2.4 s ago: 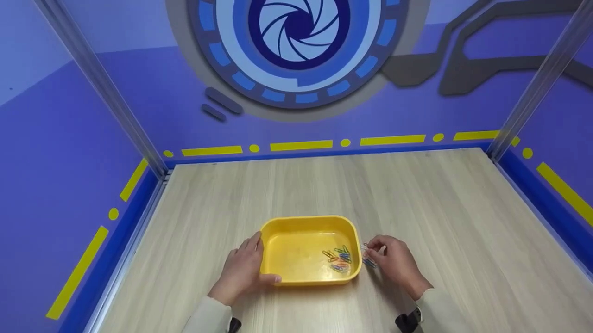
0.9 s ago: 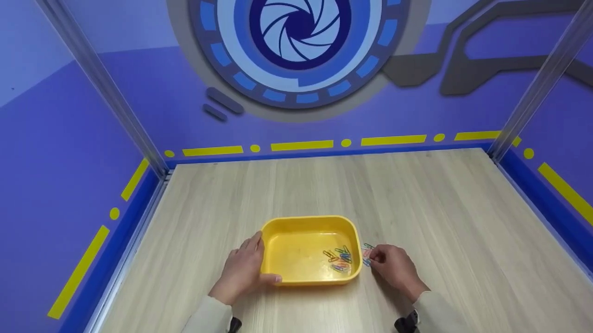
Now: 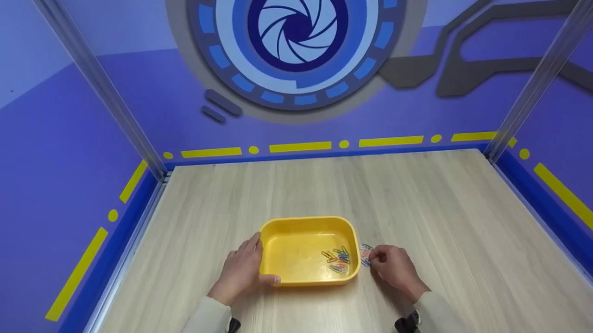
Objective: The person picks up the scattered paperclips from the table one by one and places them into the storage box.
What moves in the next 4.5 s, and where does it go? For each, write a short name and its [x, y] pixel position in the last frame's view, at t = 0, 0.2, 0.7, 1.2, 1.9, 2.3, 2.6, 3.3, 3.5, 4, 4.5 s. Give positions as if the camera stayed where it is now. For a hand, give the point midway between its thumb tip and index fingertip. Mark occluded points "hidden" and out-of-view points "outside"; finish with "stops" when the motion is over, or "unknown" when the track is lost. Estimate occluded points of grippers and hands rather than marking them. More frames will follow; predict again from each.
teal paperclip: [366, 263] [366, 262] [366, 257] [363, 254] [357, 252] [347, 250] [342, 252] hidden hidden hidden hidden
right hand: [373, 264] [373, 263] [372, 258] [369, 255] [362, 253] [355, 254] [348, 256] [350, 253] [353, 251] [361, 247] [368, 255]

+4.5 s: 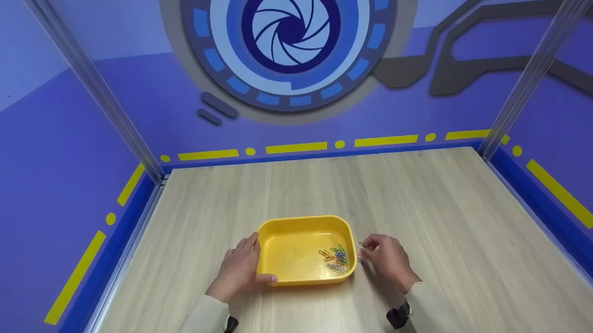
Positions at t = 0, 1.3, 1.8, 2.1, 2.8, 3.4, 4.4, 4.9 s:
blue paperclip: hidden [360, 258] [361, 252] [358, 248] [343, 247] [334, 253] hidden hidden
right hand: [365, 253] [363, 261] [366, 252] [363, 248] [348, 249] [339, 256] [344, 250] [353, 244]

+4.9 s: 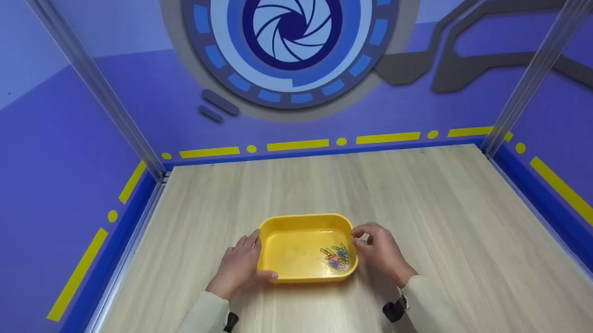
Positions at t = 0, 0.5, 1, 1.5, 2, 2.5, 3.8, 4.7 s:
right hand: [354, 242] [361, 239] [364, 242] [365, 245] [366, 246] [367, 248] [373, 249] [372, 244]

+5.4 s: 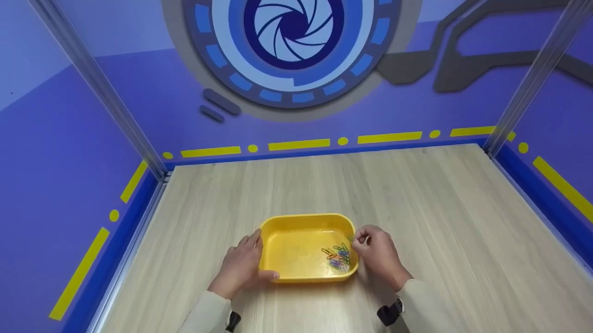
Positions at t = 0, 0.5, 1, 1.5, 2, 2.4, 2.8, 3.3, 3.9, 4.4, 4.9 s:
green paperclip: [351, 238] [342, 236] [334, 244] stops
right hand: [360, 244] [352, 243] [348, 241] [351, 237] [359, 237] [362, 240] [364, 242] [363, 246] stops

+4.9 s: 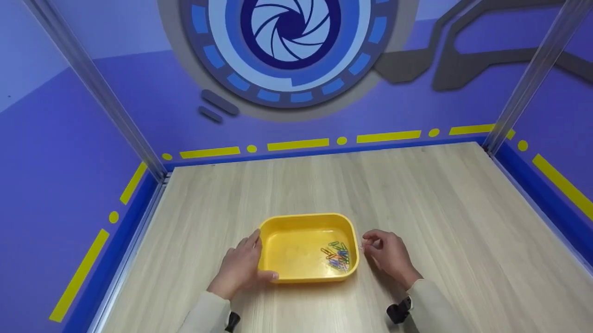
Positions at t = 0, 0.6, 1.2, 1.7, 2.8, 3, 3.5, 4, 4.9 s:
red paperclip: [364, 242] [363, 236] [356, 232] [347, 233] hidden hidden hidden hidden hidden
right hand: [366, 246] [365, 241] [359, 237] [349, 237] [349, 233] [353, 233] [360, 234] [363, 238] [359, 245]

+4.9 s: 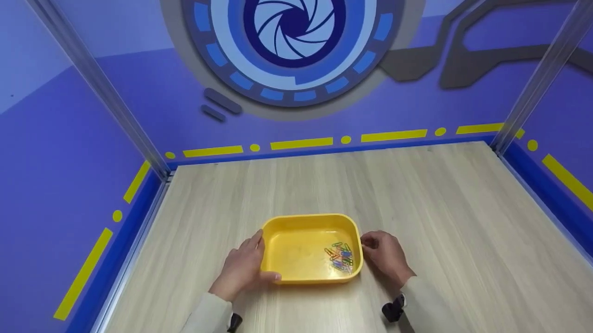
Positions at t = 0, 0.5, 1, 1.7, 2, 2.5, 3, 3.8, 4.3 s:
pink paperclip: hidden [364, 248] [365, 247] [367, 236] [366, 231] [352, 237] [344, 237] [343, 242] hidden
right hand: [363, 246] [363, 248] [367, 251] [372, 240] [372, 236] [357, 242] [349, 242] stops

